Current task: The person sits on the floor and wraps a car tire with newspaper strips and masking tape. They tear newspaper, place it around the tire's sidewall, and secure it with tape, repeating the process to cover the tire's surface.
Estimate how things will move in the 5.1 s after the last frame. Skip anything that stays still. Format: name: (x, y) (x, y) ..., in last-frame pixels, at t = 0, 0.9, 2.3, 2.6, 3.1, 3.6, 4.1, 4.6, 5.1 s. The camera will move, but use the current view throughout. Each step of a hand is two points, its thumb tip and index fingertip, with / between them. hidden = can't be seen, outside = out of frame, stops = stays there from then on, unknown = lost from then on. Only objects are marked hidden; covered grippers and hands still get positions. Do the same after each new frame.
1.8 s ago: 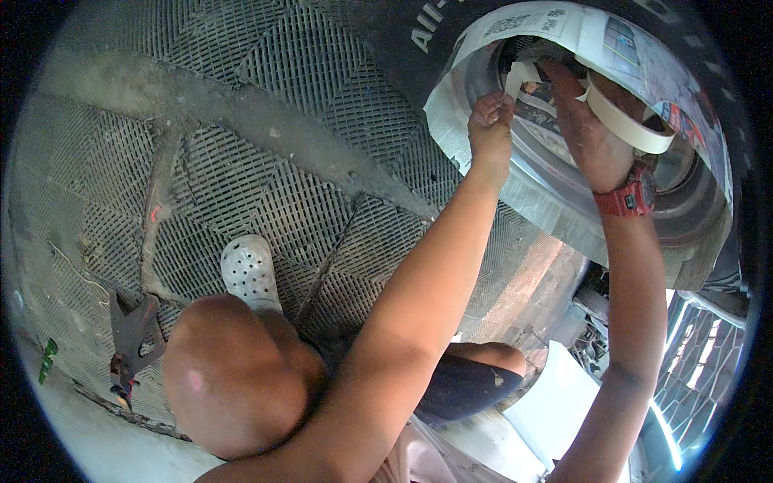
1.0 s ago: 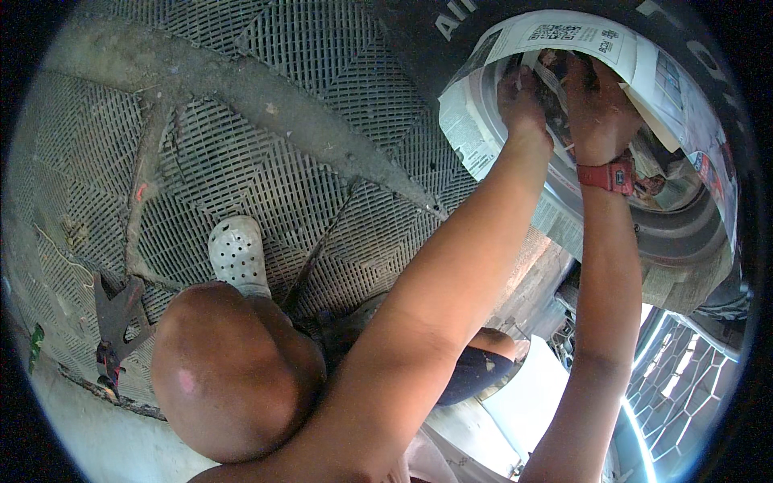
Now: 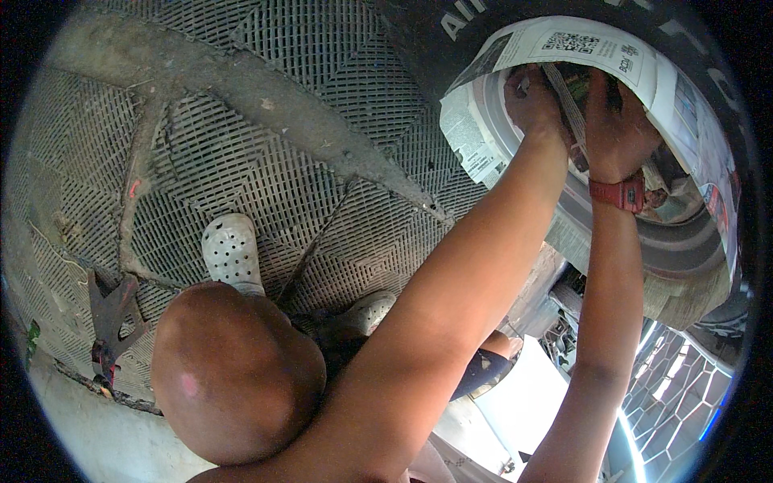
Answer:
left hand: (529, 59)/(524, 59) (523, 79)/(528, 74) (550, 93)/(529, 64) (551, 94)/(530, 66) (557, 101)/(540, 65) (556, 96)/(537, 51) (562, 100)/(545, 51) (562, 95)/(557, 49) (571, 100)/(556, 45)
right hand: (593, 64)/(611, 50) (591, 70)/(616, 56) (600, 91)/(610, 78) (599, 82)/(611, 66) (588, 87)/(596, 71) (595, 57)/(623, 49) (595, 66)/(624, 52) (599, 64)/(631, 51) (620, 73)/(636, 59)

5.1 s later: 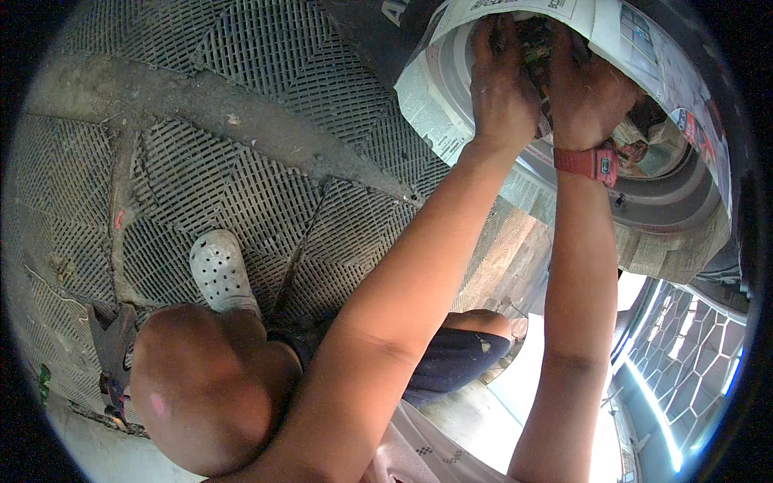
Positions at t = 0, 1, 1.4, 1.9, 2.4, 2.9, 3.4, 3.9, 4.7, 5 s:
masking tape roll: hidden hidden hidden hidden hidden hidden (660, 101) (674, 157) (519, 176) (553, 162)
left hand: (530, 65)/(504, 13) (546, 62)/(518, 23) (545, 57)/(526, 23) (545, 53)/(536, 18) (545, 53)/(534, 12) (563, 53)/(549, 6) (566, 61)/(558, 21) (563, 58)/(558, 23) (460, 63)/(459, 36) (454, 60)/(458, 42)
right hand: (574, 28)/(588, 11) (565, 39)/(584, 17) (572, 37)/(586, 17) (569, 35)/(583, 19) (565, 25)/(580, 15) (572, 18)/(585, 8) (583, 17)/(599, 10) (592, 64)/(610, 64) (475, 122)/(522, 121) (536, 111)/(542, 114)

